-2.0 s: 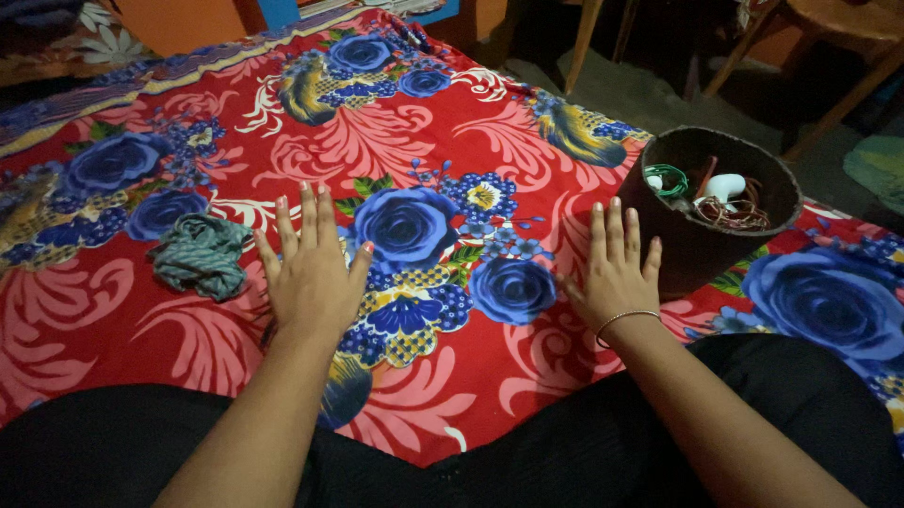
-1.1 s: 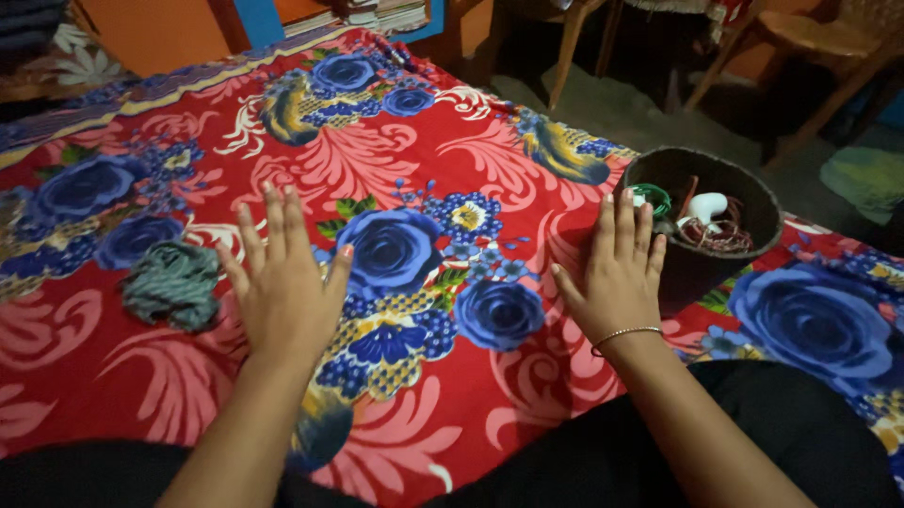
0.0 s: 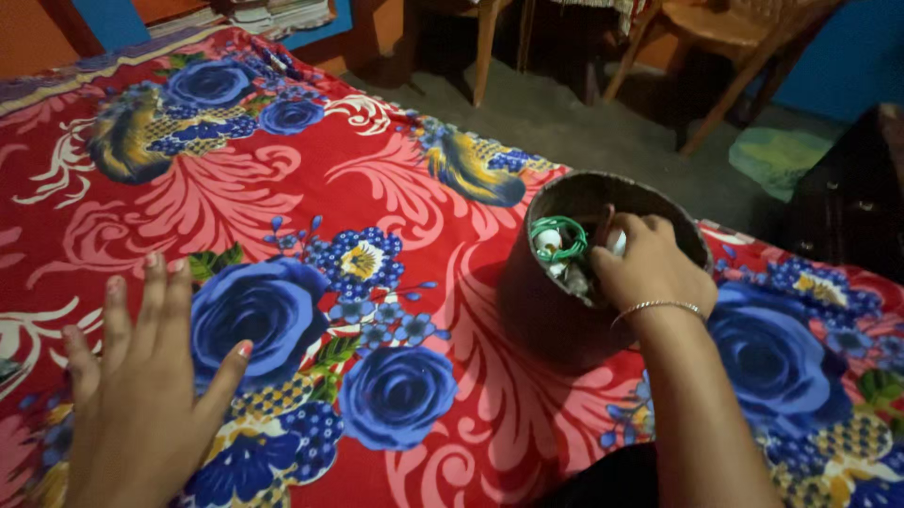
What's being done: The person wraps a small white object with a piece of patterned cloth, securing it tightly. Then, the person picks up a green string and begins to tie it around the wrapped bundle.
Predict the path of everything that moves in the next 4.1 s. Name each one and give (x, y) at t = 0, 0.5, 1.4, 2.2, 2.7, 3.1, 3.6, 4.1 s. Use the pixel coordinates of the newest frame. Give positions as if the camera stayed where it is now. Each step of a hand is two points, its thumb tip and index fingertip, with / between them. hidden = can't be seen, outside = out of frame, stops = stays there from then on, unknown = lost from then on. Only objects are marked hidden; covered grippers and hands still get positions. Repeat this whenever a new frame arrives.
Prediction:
white plastic pipe elbow: (617, 243) (617, 237) (393, 367) (397, 367) (415, 347) (291, 425) (247, 361) hidden
teal striped cloth: (6, 370) (6, 370) (6, 370) outside (298, 366) outside (268, 437) (254, 400)
left hand: (245, 346)/(171, 266) (241, 347)/(169, 268) (153, 366)/(50, 307) (51, 381)/outside (342, 415)/(344, 432) (291, 471)/(274, 381) (241, 351)/(243, 353) (248, 360)/(268, 378)
right hand: (598, 254)/(621, 222) (601, 252)/(618, 222) (439, 306)/(381, 339) (424, 311)/(386, 354) (427, 338)/(403, 328) (349, 394)/(339, 387) (318, 481)/(293, 414) (320, 370)/(322, 353)

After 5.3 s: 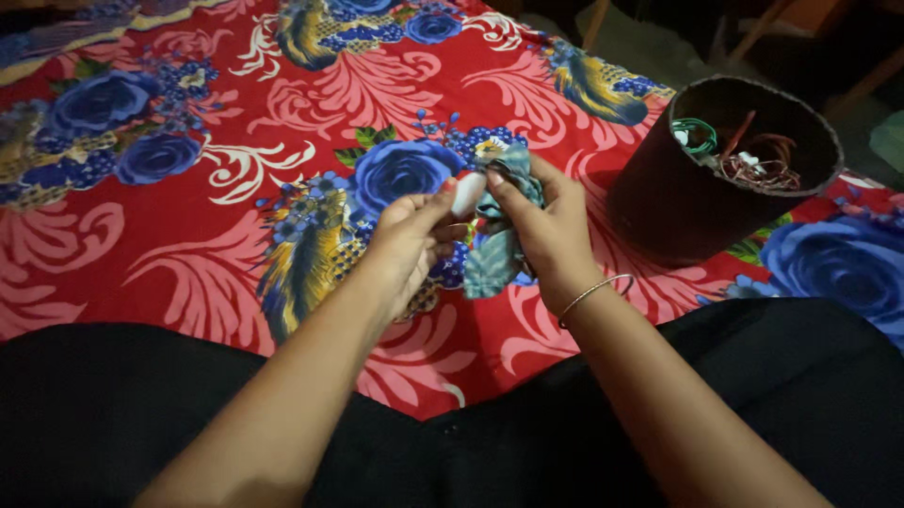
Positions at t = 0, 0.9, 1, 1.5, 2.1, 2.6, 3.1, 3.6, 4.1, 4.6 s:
white plastic pipe elbow: (468, 193) (484, 182) (485, 194) (486, 200) (461, 180) (481, 190) (496, 185) (481, 185) (481, 169) (454, 183)
teal striped cloth: (503, 219) (509, 210) (513, 218) (527, 239) (487, 200) (511, 233) (528, 215) (502, 208) (511, 219) (532, 300)
left hand: (450, 187)/(457, 199) (474, 177)/(494, 189) (473, 175)/(491, 186) (480, 180)/(483, 194) (467, 187)/(475, 201) (487, 194)/(494, 215) (484, 179)/(504, 207) (467, 175)/(488, 191) (450, 156)/(459, 181) (429, 151)/(412, 197)
right hand: (493, 183)/(485, 172) (510, 173)/(488, 157) (509, 171)/(486, 164) (514, 189)/(477, 196) (492, 216)/(482, 166) (507, 207)/(494, 176) (538, 178)/(505, 176) (520, 178)/(503, 167) (513, 181)/(503, 181) (498, 240)/(482, 167)

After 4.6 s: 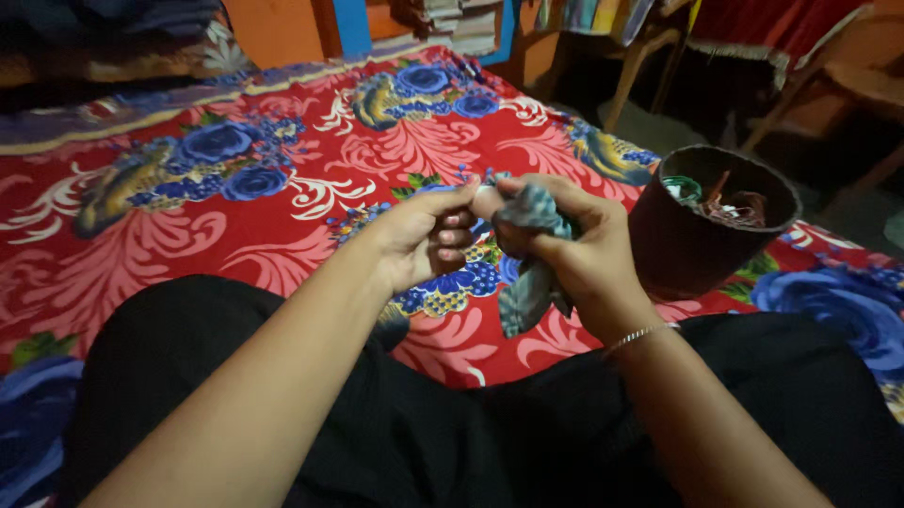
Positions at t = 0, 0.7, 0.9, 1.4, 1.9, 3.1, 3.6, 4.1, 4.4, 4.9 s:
white plastic pipe elbow: (486, 200) (490, 118) (491, 127) (473, 197) (475, 204) (487, 239) (487, 247) (487, 254) hidden hidden
teal striped cloth: (530, 240) (539, 161) (533, 167) (510, 216) (495, 218) (510, 277) (464, 269) (511, 282) (476, 279) (482, 273)
left hand: (470, 178)/(455, 208) (484, 99)/(468, 122) (479, 105)/(472, 134) (461, 185)/(471, 197) (471, 198)/(477, 210) (480, 245)/(487, 248) (467, 258)/(482, 257) (478, 246)/(488, 259) (476, 256)/(489, 260) (461, 240)/(472, 254)
right hand: (514, 232)/(506, 183) (522, 140)/(522, 95) (523, 129)/(516, 115) (491, 193)/(483, 182) (480, 221)/(481, 196) (511, 240)/(498, 246) (473, 278)/(463, 237) (503, 246)/(493, 238) (481, 254)/(483, 237) (496, 249)/(485, 244)

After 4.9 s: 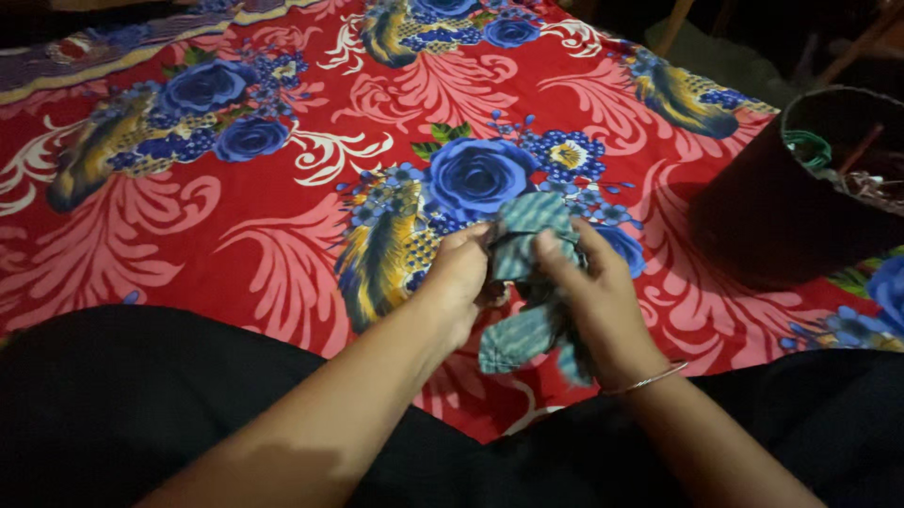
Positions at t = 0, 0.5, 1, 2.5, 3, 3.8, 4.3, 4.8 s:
white plastic pipe elbow: hidden hidden hidden (533, 196) (444, 174) (528, 223) (523, 236) (537, 233)
teal striped cloth: (531, 271) (554, 257) (541, 265) (550, 282) (526, 243) (538, 279) (536, 292) (555, 287)
left hand: (501, 221)/(514, 240) (508, 218)/(517, 235) (516, 216)/(532, 234) (496, 193)/(497, 184) (413, 171)/(422, 166) (510, 213)/(517, 210) (533, 256)/(524, 218) (544, 258)/(535, 212)
right hand: (554, 244)/(535, 230) (557, 249)/(556, 219) (544, 280)/(534, 218) (605, 217)/(559, 254) (632, 221)/(610, 230) (558, 250)/(557, 226) (557, 264)/(537, 268) (559, 259)/(542, 264)

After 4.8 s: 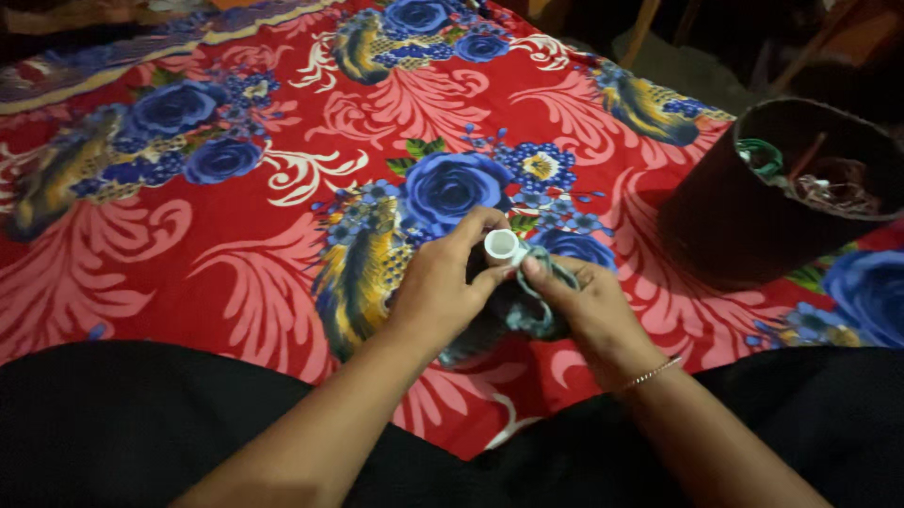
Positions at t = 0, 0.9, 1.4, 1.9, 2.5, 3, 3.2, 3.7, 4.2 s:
white plastic pipe elbow: (504, 248) (491, 271) (496, 253) (494, 259) (491, 274) (497, 267) (489, 262) (474, 240) (492, 242)
teal striped cloth: (525, 299) (484, 313) (481, 312) (481, 319) (491, 322) (484, 323) (482, 328) (533, 304) (505, 316)
left hand: (513, 272)/(501, 228) (498, 260)/(506, 260) (475, 234)/(494, 262) (496, 236)/(510, 266) (499, 238)/(504, 274) (500, 248)/(506, 265) (497, 243)/(505, 250) (474, 235)/(465, 226) (495, 244)/(483, 221)
right hand: (527, 272)/(512, 277) (500, 297)/(496, 292) (510, 291)/(504, 279) (497, 302)/(493, 295) (509, 289)/(510, 283) (514, 305)/(504, 281) (512, 298)/(494, 271) (574, 248)/(561, 227) (520, 292)/(503, 252)

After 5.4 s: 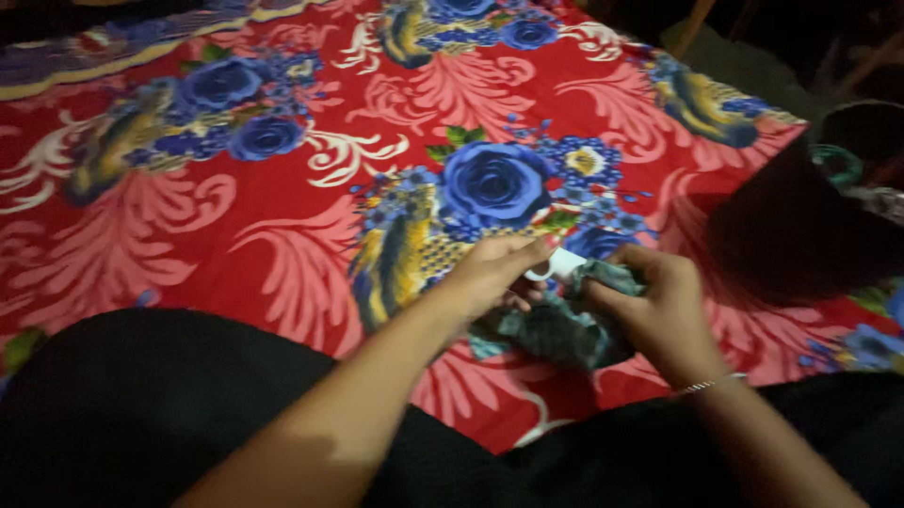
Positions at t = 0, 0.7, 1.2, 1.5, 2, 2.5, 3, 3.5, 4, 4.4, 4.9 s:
white plastic pipe elbow: (554, 264) (553, 262) (531, 236) (531, 238) (535, 246) (535, 267) (557, 259) (554, 248) (552, 240) (551, 266) (550, 271)
teal striped cloth: (561, 320) (565, 313) (545, 305) (544, 300) (552, 313) (558, 310) (567, 311) (544, 316) (578, 312) (575, 318) (570, 313)
left hand: (546, 240)/(558, 265) (544, 269)/(563, 242) (531, 241)/(547, 225) (524, 231)/(540, 238) (539, 240)/(533, 256) (538, 243)/(541, 274) (551, 258)/(560, 247) (550, 255)/(555, 259) (563, 261)/(560, 252) (544, 236)/(556, 259) (542, 246)/(554, 252)
right hand: (593, 284)/(594, 277) (587, 277)/(580, 272) (572, 271)/(553, 275) (571, 273)/(551, 270) (569, 287)/(556, 266) (573, 282)/(583, 263) (582, 275)/(581, 266) (565, 305)/(556, 271) (588, 279)/(586, 267) (589, 282)/(584, 268) (596, 277)/(593, 262)

